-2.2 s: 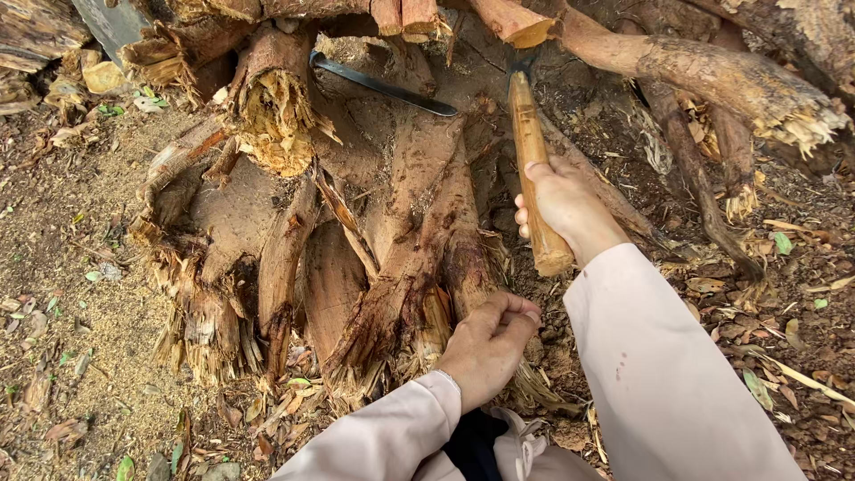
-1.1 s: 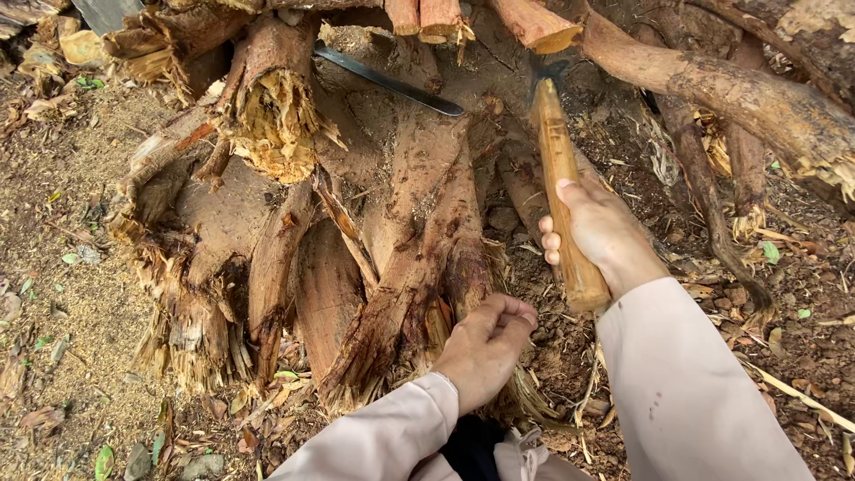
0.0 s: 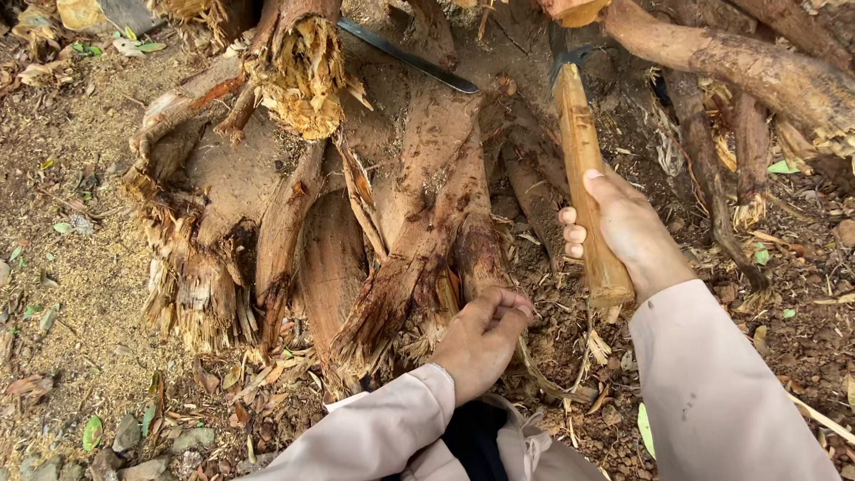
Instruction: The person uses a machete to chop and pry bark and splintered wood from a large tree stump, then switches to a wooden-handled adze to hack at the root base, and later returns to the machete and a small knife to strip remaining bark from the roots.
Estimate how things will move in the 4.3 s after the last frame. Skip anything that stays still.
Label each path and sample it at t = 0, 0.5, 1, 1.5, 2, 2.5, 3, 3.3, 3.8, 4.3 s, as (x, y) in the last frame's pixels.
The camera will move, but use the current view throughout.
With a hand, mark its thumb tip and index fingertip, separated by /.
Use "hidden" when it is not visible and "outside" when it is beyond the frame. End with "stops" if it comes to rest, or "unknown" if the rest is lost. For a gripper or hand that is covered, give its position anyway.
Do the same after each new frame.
wooden-handled chisel-like blade tool: (583, 154) (572, 132) (570, 136) (564, 113) (563, 130) (491, 200) (482, 235) (441, 186) (436, 202) (432, 183)
left hand: (519, 314)/(526, 314) (510, 299)/(519, 302) (532, 285)/(534, 282) (580, 248)/(560, 220) (549, 277)/(532, 261) (496, 310)/(495, 307) (463, 314)/(469, 315) (461, 310)/(470, 314) (462, 297)/(481, 312) (463, 262)/(478, 283)
right hand: (586, 177)/(576, 167) (582, 143)/(567, 145) (576, 156)/(571, 145) (579, 114)/(563, 119) (569, 133)/(557, 141) (516, 226)/(499, 205) (505, 245)/(487, 223) (448, 198)/(445, 177) (445, 215)/(439, 192) (454, 181)/(419, 191)

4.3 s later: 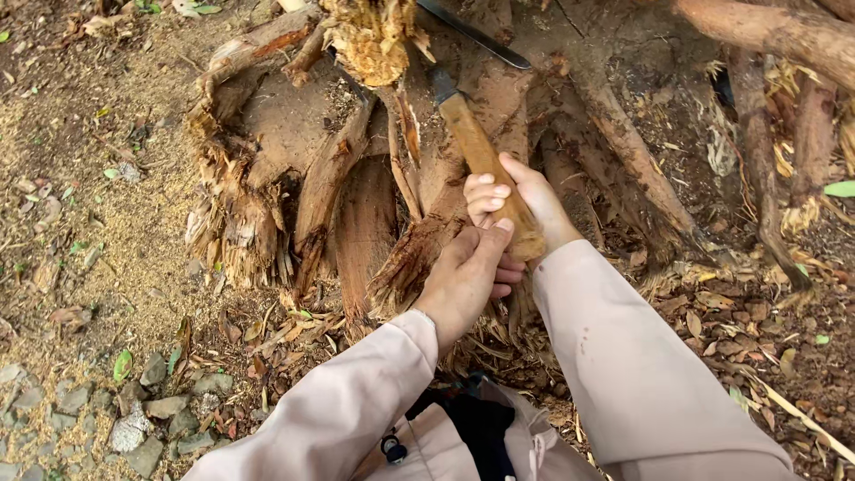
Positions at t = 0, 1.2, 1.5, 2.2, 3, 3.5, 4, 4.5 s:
wooden-handled chisel-like blade tool: (477, 150) (512, 165) (574, 187) (548, 183) (475, 161) (481, 150) (464, 156) (452, 152)
left hand: (502, 225)/(512, 251) (474, 406)/(482, 413) (437, 431)/(447, 440) (505, 320)/(516, 332) (541, 227)/(550, 253) (542, 231)/(536, 247) (521, 213)/(513, 221) (503, 214)/(485, 211)
right hand: (499, 150)/(463, 157) (513, 175)/(519, 189) (603, 188)/(610, 196) (559, 203)/(551, 195) (468, 181)/(467, 186) (478, 135)/(462, 166) (454, 135)/(452, 168) (424, 139)/(434, 162)

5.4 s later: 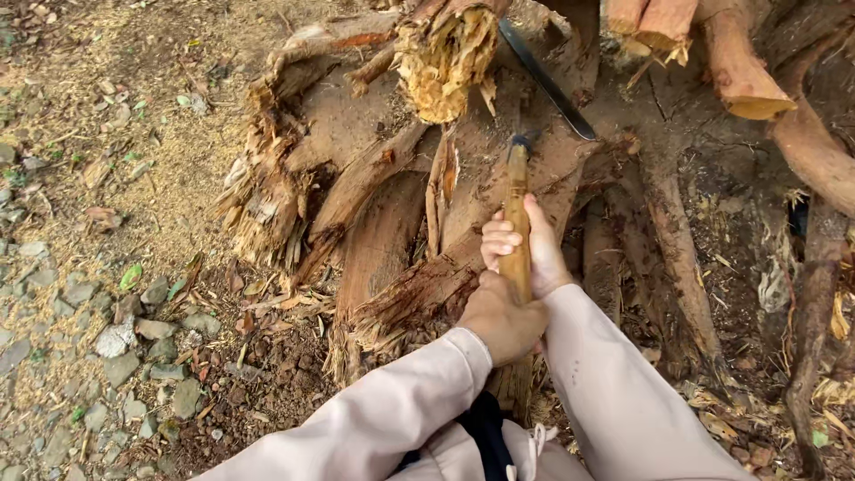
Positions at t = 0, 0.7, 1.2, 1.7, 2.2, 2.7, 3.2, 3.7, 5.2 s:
wooden-handled chisel-like blade tool: (516, 214) (467, 233) (461, 237) (452, 238) (394, 296) (239, 387) (168, 221) (393, 243) outside
black-handled machete: (541, 77) (541, 77) (534, 73) (536, 62) (613, 165) (608, 245) (616, 308) (638, 384) (692, 395)
left hand: (534, 308)/(505, 305) (486, 317)/(478, 318) (473, 326)/(453, 328) (450, 330)/(424, 321) (328, 432)/(325, 376) outside (64, 431)/(38, 380) (223, 416)/(255, 345) outside
right hand: (527, 184)/(500, 208) (517, 89)/(528, 85) (524, 90)/(538, 94) (538, 64)/(546, 80) (642, 191)/(636, 206) (646, 295)/(635, 306) (649, 364)/(641, 373) (652, 443)/(637, 451) (696, 454)/outside

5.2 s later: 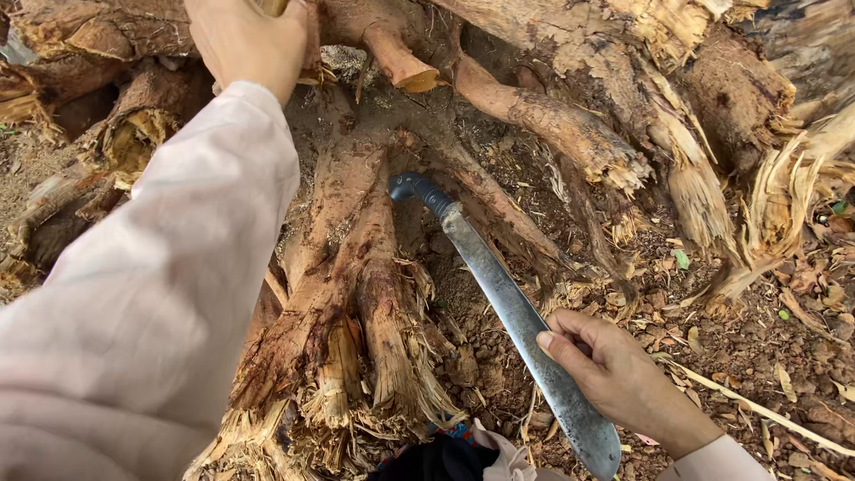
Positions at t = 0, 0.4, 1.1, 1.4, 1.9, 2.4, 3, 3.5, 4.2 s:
wooden-handled chisel-like blade tool: (271, 7) (262, 36) hidden hidden hidden hidden hidden hidden hidden
black-handled machete: (505, 301) (492, 318) (425, 390) (417, 416) (382, 309) (371, 208) (358, 178) (357, 186) (361, 189)
left hand: outside (350, 278)/(359, 207) (331, 475)/(317, 457) outside outside (251, 337)/(248, 346) (240, 341)/(243, 366) (242, 342)/(243, 365) (247, 338)/(248, 359)
right hand: (542, 340)/(568, 365) (548, 349)/(559, 370) (552, 384)/(530, 402) outside/(349, 461) (408, 367)/(410, 376) (417, 251)/(428, 254) (390, 189)/(390, 222) (385, 203)/(393, 232) (390, 193)/(387, 225)

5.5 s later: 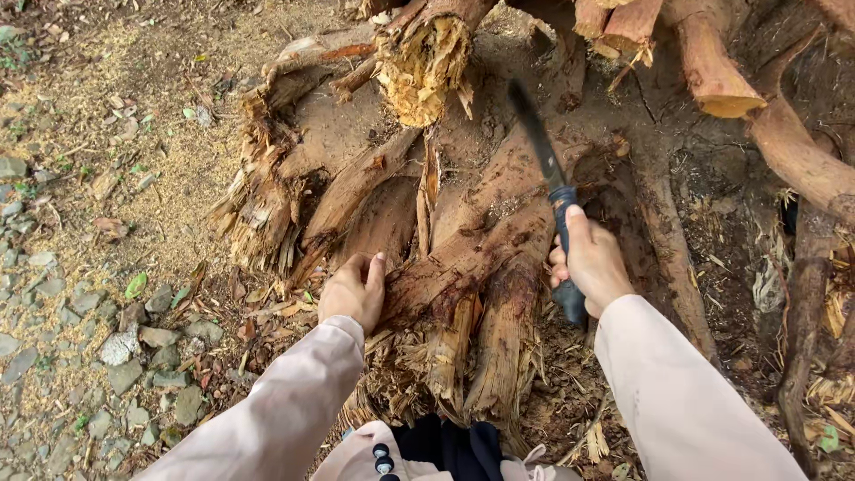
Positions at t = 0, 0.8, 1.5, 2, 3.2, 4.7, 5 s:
black-handled machete: (554, 176) (539, 183) (538, 182) (550, 173) (551, 173) (575, 169) (560, 199)
right hand: (577, 211)/(562, 242) (548, 212)/(547, 246) (558, 207)/(550, 239) (561, 211)/(556, 241) (570, 195)/(546, 224) (591, 186)/(610, 217) (588, 219)/(622, 257)

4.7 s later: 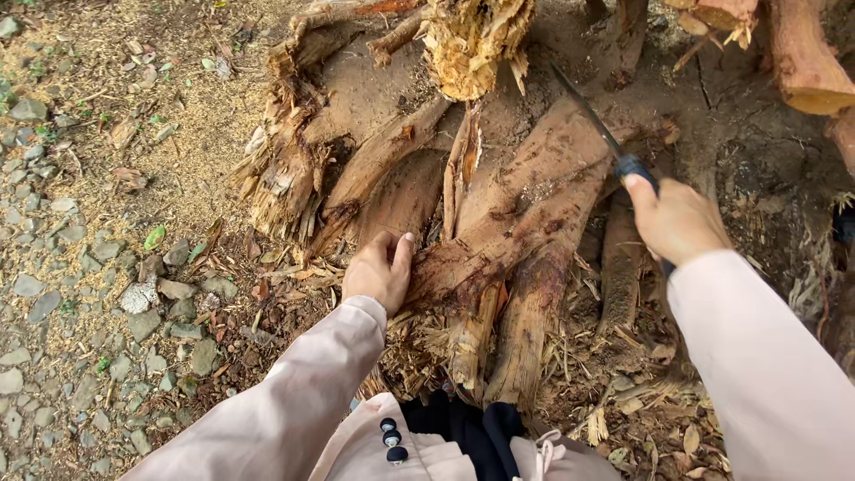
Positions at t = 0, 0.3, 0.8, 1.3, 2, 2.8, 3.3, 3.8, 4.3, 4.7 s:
black-handled machete: (620, 155) (600, 188) (591, 199) (632, 182) (568, 201) (611, 194) (598, 181) (601, 172) (595, 170) (593, 174)
right hand: (636, 175)/(651, 210) (629, 212)/(661, 254) (615, 227)/(644, 252) (655, 223)/(665, 239) (590, 236)/(595, 251) (625, 234)/(630, 257) (633, 209)/(604, 226) (625, 183)/(597, 205) (618, 197)/(595, 226) (617, 201)/(585, 219)

